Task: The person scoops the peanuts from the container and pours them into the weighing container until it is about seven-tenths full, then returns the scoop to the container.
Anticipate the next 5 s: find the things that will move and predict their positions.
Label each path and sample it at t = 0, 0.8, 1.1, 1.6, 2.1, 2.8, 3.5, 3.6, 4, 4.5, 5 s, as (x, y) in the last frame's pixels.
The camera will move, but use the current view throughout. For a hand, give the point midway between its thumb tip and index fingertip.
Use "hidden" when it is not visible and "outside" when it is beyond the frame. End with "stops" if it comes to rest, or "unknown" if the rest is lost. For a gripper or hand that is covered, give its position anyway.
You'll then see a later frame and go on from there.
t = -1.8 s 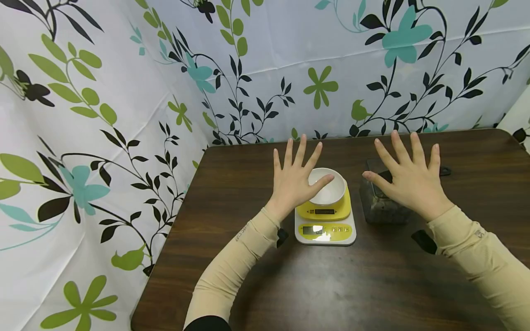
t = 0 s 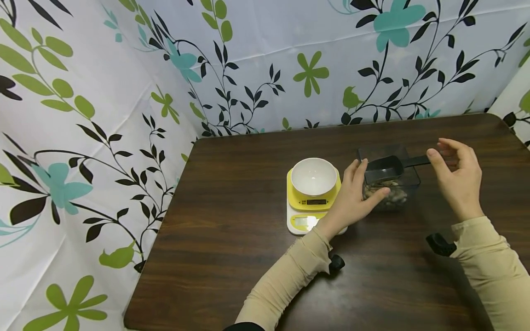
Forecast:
black plastic scoop: (397, 165) (399, 159) (404, 150) (399, 159) (398, 159) (401, 159) (400, 160) (400, 160) stops
right hand: (427, 145) (419, 151) (418, 139) (399, 151) (398, 151) (410, 148) (411, 150) (412, 151) (407, 153) (406, 158) (407, 150)

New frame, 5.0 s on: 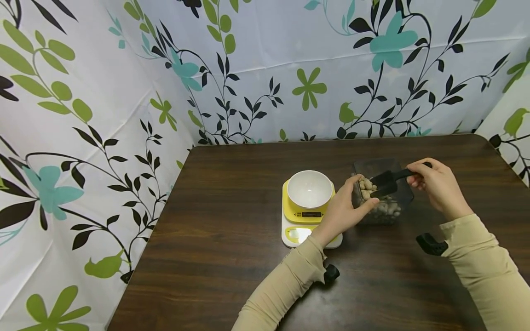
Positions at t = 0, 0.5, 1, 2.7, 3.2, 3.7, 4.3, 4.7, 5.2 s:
black plastic scoop: (394, 178) (395, 183) (394, 179) (400, 182) (400, 182) (401, 181) (380, 168) (365, 160) (347, 164)
large scoopful of peanuts: hidden hidden hidden (377, 186) (377, 184) (379, 181) (359, 171) (345, 164) (327, 169)
right hand: (402, 165) (404, 175) (404, 168) (417, 175) (420, 176) (422, 174) unknown

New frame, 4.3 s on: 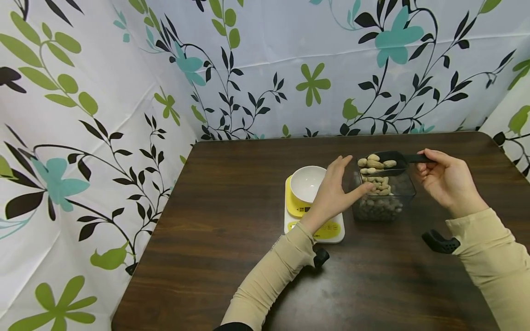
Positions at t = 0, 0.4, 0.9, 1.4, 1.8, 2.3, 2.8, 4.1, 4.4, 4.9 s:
black plastic scoop: (384, 164) (370, 155) (351, 160) (346, 165) (346, 169) (346, 172) (347, 171) (400, 142) (414, 144) (412, 158)
large scoopful of peanuts: (363, 166) (349, 159) (331, 164) (327, 172) (324, 179) (316, 189) (311, 190) stops
left hand: (356, 170) (329, 164) (304, 175) (303, 182) (304, 185) (302, 186) (302, 186) (331, 162) (350, 161) (368, 172)

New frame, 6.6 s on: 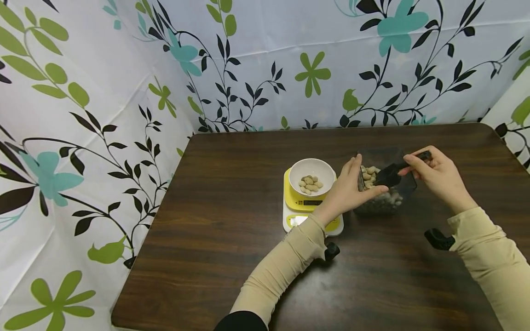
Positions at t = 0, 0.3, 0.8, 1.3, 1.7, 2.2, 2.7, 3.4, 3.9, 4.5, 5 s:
black plastic scoop: (398, 170) (394, 172) (394, 172) (391, 170) (392, 171) (392, 170) (389, 165) stops

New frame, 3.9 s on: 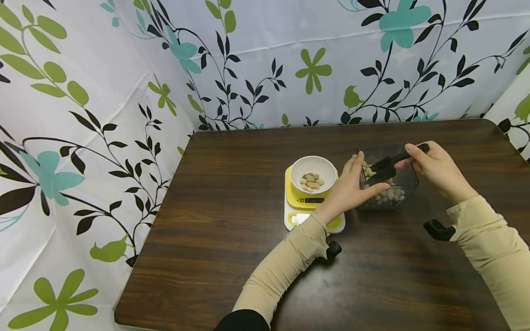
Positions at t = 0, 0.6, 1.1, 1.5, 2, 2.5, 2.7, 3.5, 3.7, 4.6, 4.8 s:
black plastic scoop: (392, 164) (395, 165) (393, 163) (393, 166) (401, 164) (405, 168) (407, 168) (408, 168) (408, 168) (411, 159) (406, 153)
small scoopful of peanuts: hidden hidden hidden hidden (375, 174) (376, 174) (377, 173) (381, 171) (383, 170) (383, 162) (378, 156)
right hand: (401, 161) (406, 151) (400, 151) (402, 155) (415, 152) (422, 160) (425, 162) (430, 163) (430, 164) (432, 154) (428, 147)

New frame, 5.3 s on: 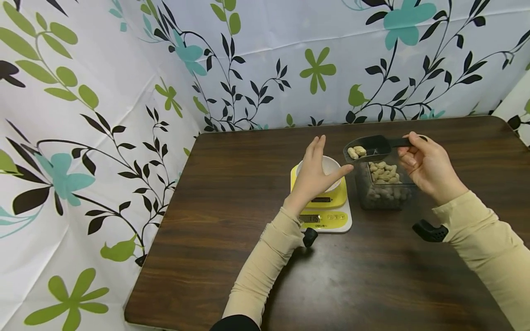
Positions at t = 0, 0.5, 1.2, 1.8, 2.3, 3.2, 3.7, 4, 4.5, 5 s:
black plastic scoop: (383, 146) (361, 148) (354, 153) (353, 156) (353, 156) (397, 141) (418, 144) (416, 149) (411, 154) (408, 156)
small scoopful of peanuts: (356, 152) (337, 155) (332, 164) (321, 174) stops
left hand: (333, 150) (307, 162) (307, 173) unknown
right hand: (403, 137) (377, 141) (366, 142) (364, 143) (365, 142) (413, 124) (435, 127) (427, 132) (409, 138) (407, 145)

